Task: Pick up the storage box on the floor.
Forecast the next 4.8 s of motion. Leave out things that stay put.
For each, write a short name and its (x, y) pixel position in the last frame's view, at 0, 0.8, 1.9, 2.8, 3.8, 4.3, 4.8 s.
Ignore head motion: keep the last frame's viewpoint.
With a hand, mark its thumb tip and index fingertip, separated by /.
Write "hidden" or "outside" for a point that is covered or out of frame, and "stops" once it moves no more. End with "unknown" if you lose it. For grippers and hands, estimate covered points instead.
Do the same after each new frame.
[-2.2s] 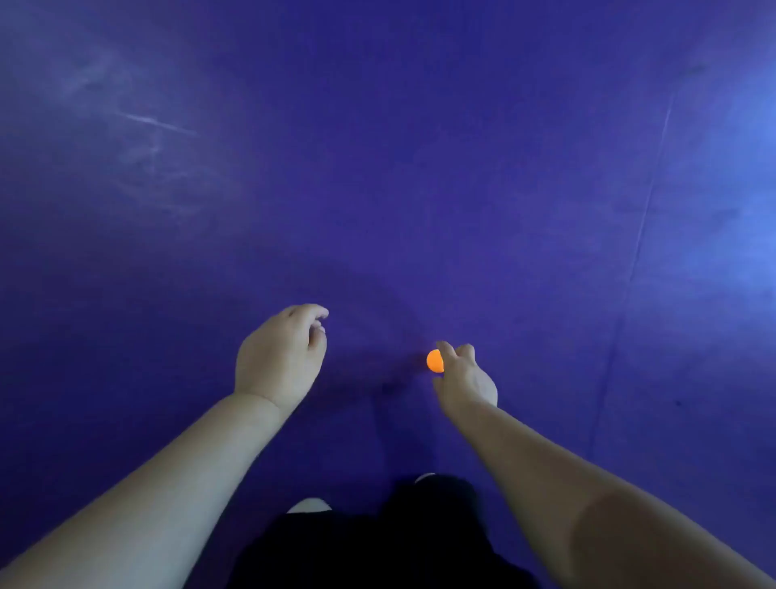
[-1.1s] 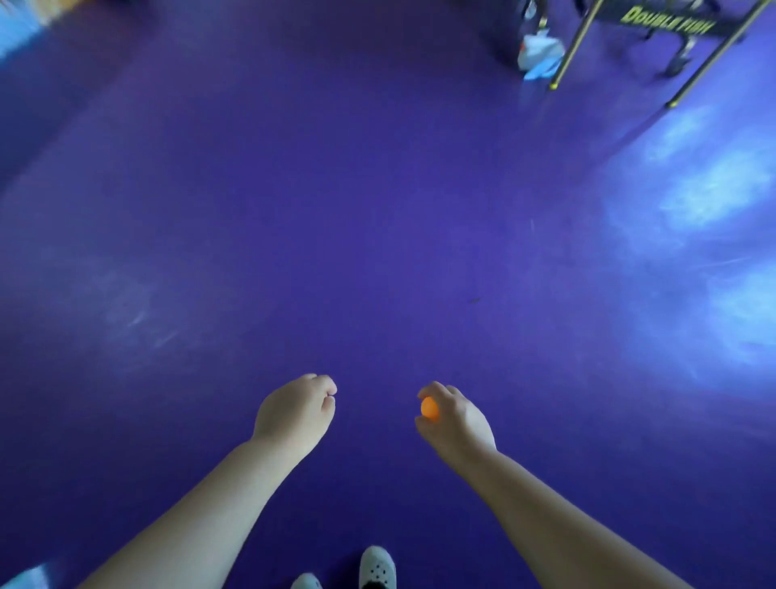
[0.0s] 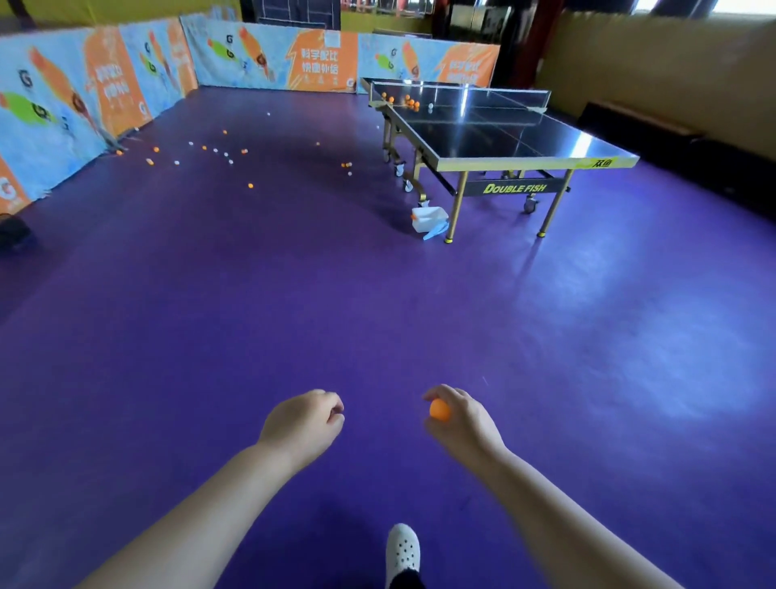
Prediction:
white storage box with orange latches: (429, 219) (429, 219) (429, 219) (429, 219) (429, 219) (427, 220) (397, 209)
orange ping pong ball: (440, 409) (408, 212) (401, 137) (394, 128) (409, 196) (411, 208) (390, 190)
left hand: (336, 404)/(339, 405) (350, 211)/(351, 216) (368, 129)/(369, 134) (378, 119)/(380, 122) (386, 176)/(387, 178) (381, 190)/(383, 191) (373, 176)/(375, 177)
right hand: (433, 419)/(422, 397) (403, 215)/(400, 208) (401, 138)/(398, 132) (391, 130)/(393, 126) (404, 195)/(409, 198) (405, 211)/(409, 213) (390, 193)/(391, 195)

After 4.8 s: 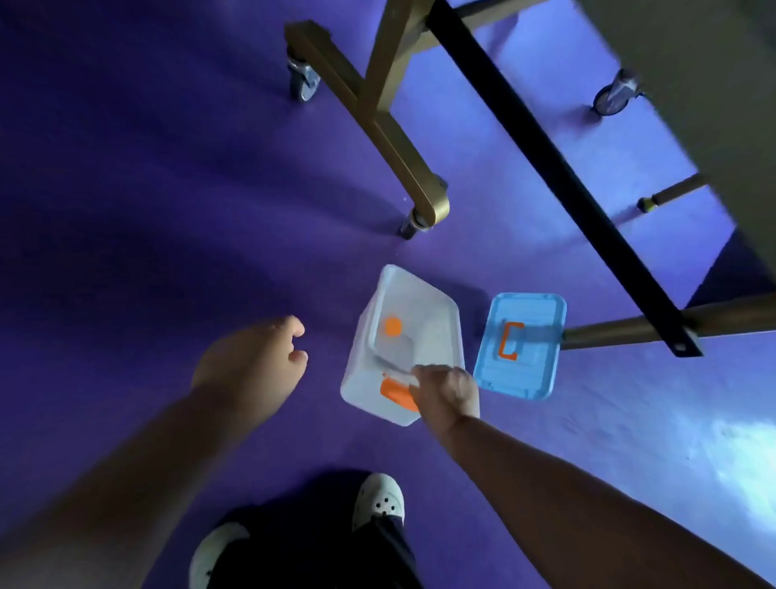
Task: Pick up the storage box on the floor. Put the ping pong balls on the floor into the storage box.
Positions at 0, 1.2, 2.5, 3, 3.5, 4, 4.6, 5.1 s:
white storage box with orange latches: (406, 344) hidden hidden hidden outside outside outside outside
orange ping pong ball: (392, 327) hidden hidden hidden hidden outside outside outside

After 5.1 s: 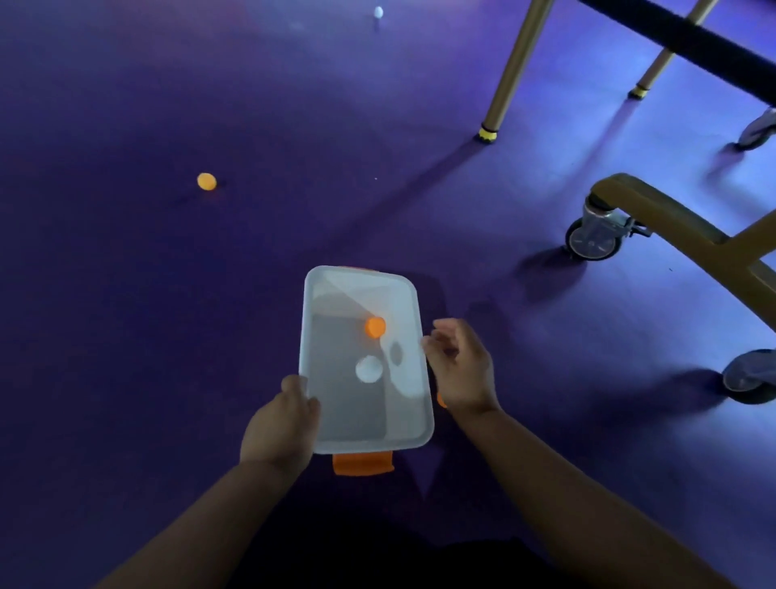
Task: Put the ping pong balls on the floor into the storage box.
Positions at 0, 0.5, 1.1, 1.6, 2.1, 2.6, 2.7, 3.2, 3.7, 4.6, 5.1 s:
white storage box with orange latches: (365, 362) (345, 366) (346, 365) (343, 364) (343, 364) (344, 364) (344, 364) (344, 365) (268, 318) outside outside
orange ping pong ball: (376, 327) (359, 343) (313, 371) (320, 378) (327, 383) (320, 383) (320, 384) (331, 394) (278, 373) outside outside
white ping pong ball: (369, 369) (346, 404) (324, 426) (337, 416) (341, 417) (334, 426) (337, 427) (340, 428) (299, 393) outside outside
orange ping pong ball: (441, 400) (445, 394) (353, 375) (338, 391) (343, 395) (339, 400) (342, 404) (349, 407) (308, 366) outside outside
orange ping pong ball: (472, 378) (472, 378) (469, 378) (467, 378) (367, 368) (314, 412) (315, 416) (319, 417) (269, 398) outside outside
white ping pong ball: (475, 358) (475, 358) (475, 358) (475, 358) (475, 358) (468, 361) (462, 371) (347, 370) (296, 275) outside outside
left hand: (310, 408)/(307, 412) (282, 406)/(274, 397) (285, 411)/(280, 403) (286, 411)/(285, 410) (281, 409)/(283, 406) (280, 409)/(280, 408) (279, 410)/(281, 409) (279, 408)/(282, 408) (196, 356)/(180, 372) outside unknown
right hand: (426, 339)/(431, 328) (456, 408)/(441, 384) (420, 352)/(431, 333) (463, 375)/(474, 385) (402, 354)/(402, 345) (469, 378)/(459, 352) (467, 373)/(460, 355) (389, 346)/(407, 311) (324, 317)/(328, 310) outside outside

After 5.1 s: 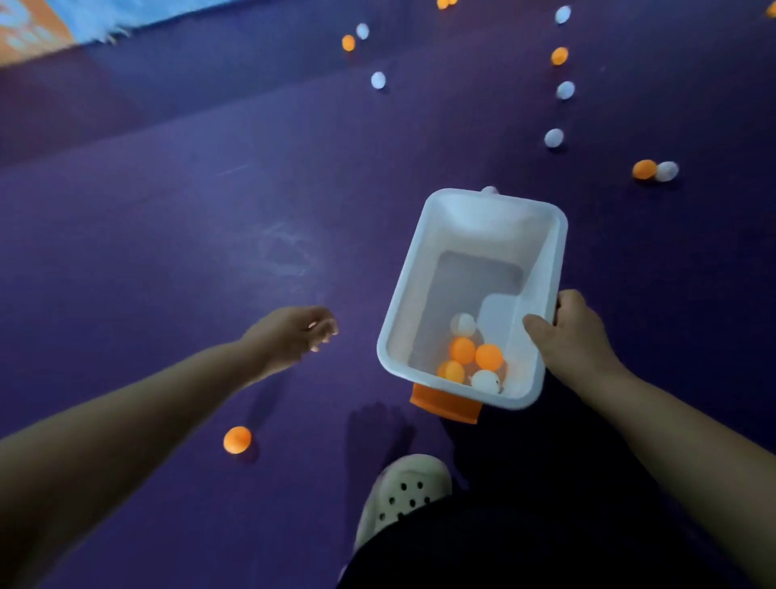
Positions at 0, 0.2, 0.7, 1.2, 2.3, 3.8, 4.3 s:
white storage box with orange latches: (474, 300) (412, 290) (361, 290) (412, 240) (401, 190) (524, 111) (566, 125)
orange ping pong ball: (462, 351) (399, 337) (335, 332) (384, 275) (377, 210) hidden hidden
white ping pong ball: (485, 383) (423, 364) (349, 352) (392, 294) (393, 215) hidden hidden
orange ping pong ball: (489, 357) (422, 340) (356, 329) (404, 275) (391, 200) hidden hidden
orange ping pong ball: (451, 372) (390, 359) (325, 353) (371, 294) (381, 226) hidden hidden
white ping pong ball: (463, 325) (382, 313) (317, 305) (371, 241) (375, 178) hidden hidden
orange ping pong ball: (238, 440) (238, 440) (255, 348) (435, 224) (380, 179) hidden hidden
white ping pong ball: (490, 191) (490, 191) (490, 191) hidden (478, 164) hidden hidden
white ping pong ball: (554, 138) (554, 138) (554, 138) (554, 138) (554, 138) (550, 71) (558, 176)
left hand: (328, 325)/(334, 338) (260, 398)/(261, 392) (261, 353)/(245, 333) (363, 255)/(350, 233) (357, 216)/(358, 211) (494, 124)/(482, 128) (534, 134)/(523, 138)
right hand: (527, 314)/(540, 307) (455, 297)/(465, 288) (404, 290)/(410, 281) (456, 236)/(463, 228) (471, 162)/(479, 156) (566, 60)/(569, 27) (685, 144)/(684, 123)

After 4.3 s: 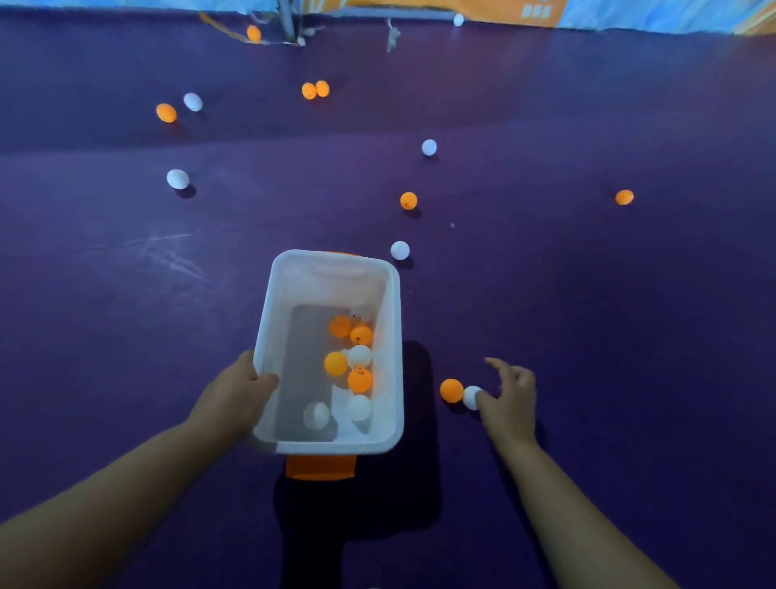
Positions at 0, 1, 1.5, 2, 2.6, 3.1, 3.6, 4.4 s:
white storage box with orange latches: (329, 353) (323, 353) (323, 353) (308, 340) (250, 54) (265, 70) (296, 115) (330, 110)
orange ping pong ball: (451, 390) (451, 390) (425, 343) (277, 344) hidden hidden hidden hidden
white ping pong ball: (400, 250) (400, 250) (400, 250) (400, 250) (400, 250) (400, 250) (396, 247) (315, 117)
left hand: (269, 374)/(265, 364) (258, 375)/(253, 372) (260, 372)/(252, 375) (245, 361)/(239, 368) (115, 7)/(116, 19) (196, 59)/(188, 74) (252, 111)/(249, 119) (284, 107)/(283, 112)
right hand: (481, 391)/(487, 358) (441, 373)/(452, 351) (403, 337)/(421, 322) (388, 296)/(394, 281) (457, 111)/(428, 86) (433, 152)/(420, 149) (388, 222)/(393, 220) (396, 167)/(416, 167)

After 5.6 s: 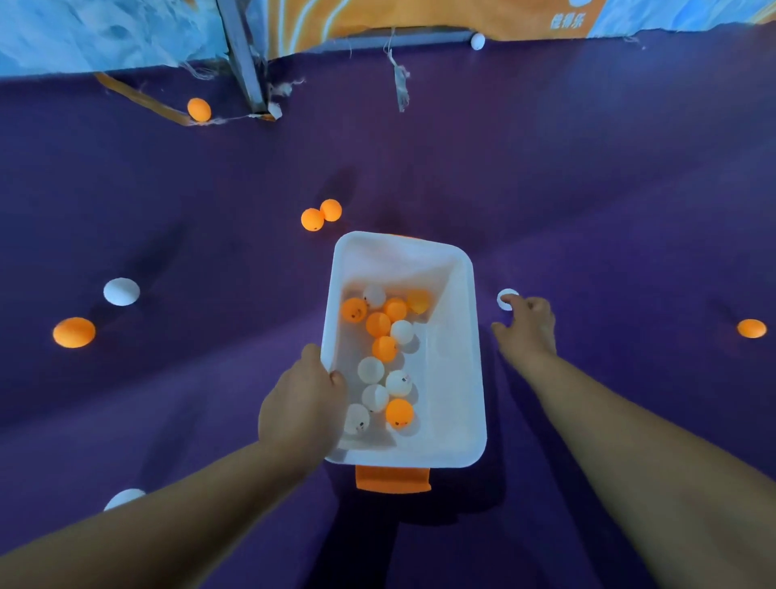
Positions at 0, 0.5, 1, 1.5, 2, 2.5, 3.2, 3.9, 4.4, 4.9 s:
white ping pong ball: (125, 499) (125, 499) (125, 499) (231, 436) (352, 364) hidden hidden hidden hidden hidden
orange ping pong ball: (74, 333) (74, 333) (74, 333) (74, 333) (74, 333) (168, 327) (329, 317) (346, 329) hidden hidden
white ping pong ball: (121, 291) (121, 291) (121, 291) (121, 291) (121, 291) (121, 291) (121, 291) (117, 289) (362, 293) (414, 404)
left hand: (323, 367)/(321, 373) (325, 362)/(326, 367) (337, 357)/(321, 378) (123, 530)/(141, 483) (360, 376)/(337, 330) (91, 328)/(54, 310) (326, 333)/(321, 296) (114, 310)/(118, 274) (355, 306)/(351, 266) (296, 211)/(284, 189)
right hand: (500, 323)/(505, 297) (503, 303)/(501, 273) (420, 334)/(422, 316) (381, 402)/(371, 405) (461, 357)/(447, 348) (367, 358)/(351, 361) (406, 342)/(391, 340) (429, 326)/(414, 325) (436, 323)/(421, 320) (454, 253)/(443, 249)

